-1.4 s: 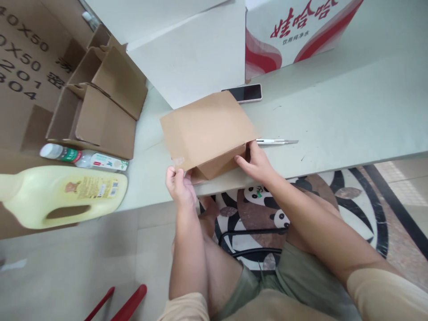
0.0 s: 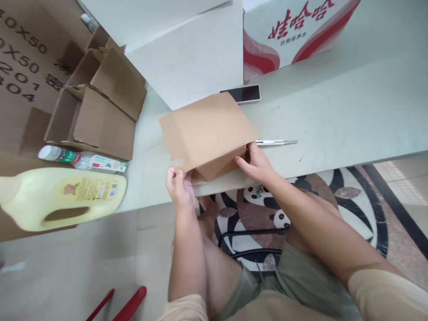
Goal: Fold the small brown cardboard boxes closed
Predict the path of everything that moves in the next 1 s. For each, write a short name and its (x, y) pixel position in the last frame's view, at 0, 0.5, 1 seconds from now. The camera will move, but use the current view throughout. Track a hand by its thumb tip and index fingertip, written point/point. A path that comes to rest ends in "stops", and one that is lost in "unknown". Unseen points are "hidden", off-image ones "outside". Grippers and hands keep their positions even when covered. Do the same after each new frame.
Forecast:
right hand: (235, 158)/(238, 144) (236, 158)/(241, 145) (235, 155)/(246, 137)

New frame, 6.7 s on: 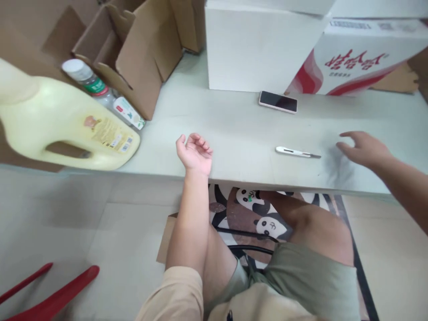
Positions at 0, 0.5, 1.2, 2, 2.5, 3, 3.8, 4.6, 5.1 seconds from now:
small brown cardboard box: (132, 58) (132, 58) (130, 68) (207, 111) (262, 148) (270, 146) (263, 149) (276, 144) (264, 148)
white utility knife: (294, 152) (281, 149) (150, 86) (271, 94) (338, 139) (325, 146) hidden (325, 154) (327, 156)
left hand: (182, 134)/(195, 139) (152, 139)/(164, 145) (143, 137)/(157, 143) (133, 147)/(145, 148) (208, 129)/(217, 130) (246, 120)/(237, 120) (236, 129)/(234, 121) (242, 128)/(239, 116) (245, 141)/(227, 128)
right hand: (327, 145)/(329, 137) (276, 151)/(278, 151) (151, 89)/(133, 63) (253, 105)/(241, 95) (317, 128)/(301, 125) (310, 140)/(307, 131) unknown

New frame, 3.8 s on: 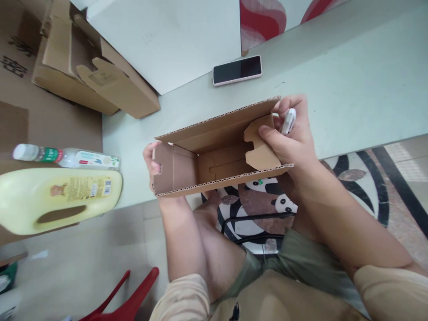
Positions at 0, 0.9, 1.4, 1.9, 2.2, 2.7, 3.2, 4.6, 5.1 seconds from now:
small brown cardboard box: (219, 150) (221, 146) (222, 147) (218, 150) (220, 156) (225, 153) (207, 140) (211, 168) (228, 166)
white utility knife: hidden (279, 140) (285, 141) (290, 142) (285, 139) (277, 141) (296, 132) (264, 188) (259, 173)
left hand: (152, 161)/(153, 147) (161, 155)/(160, 137) (181, 160)/(161, 151) (177, 158)/(151, 143) (163, 161)/(167, 161) (211, 186)/(201, 151) (195, 186)/(170, 139) (176, 148)/(171, 134) (179, 149)/(179, 140)

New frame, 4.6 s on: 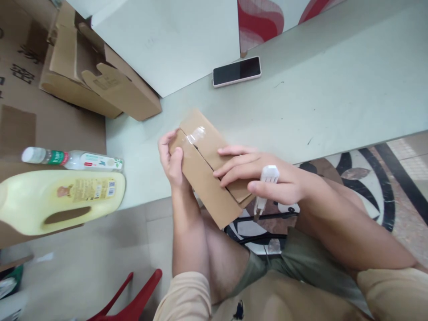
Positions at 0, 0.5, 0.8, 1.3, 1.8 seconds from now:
small brown cardboard box: (213, 168) (225, 166) (221, 170) (218, 166) (218, 164)
white utility knife: (265, 185) (248, 174) (237, 167) (223, 175) (224, 177)
left hand: (178, 148)/(172, 134) (181, 149)/(181, 140) stops

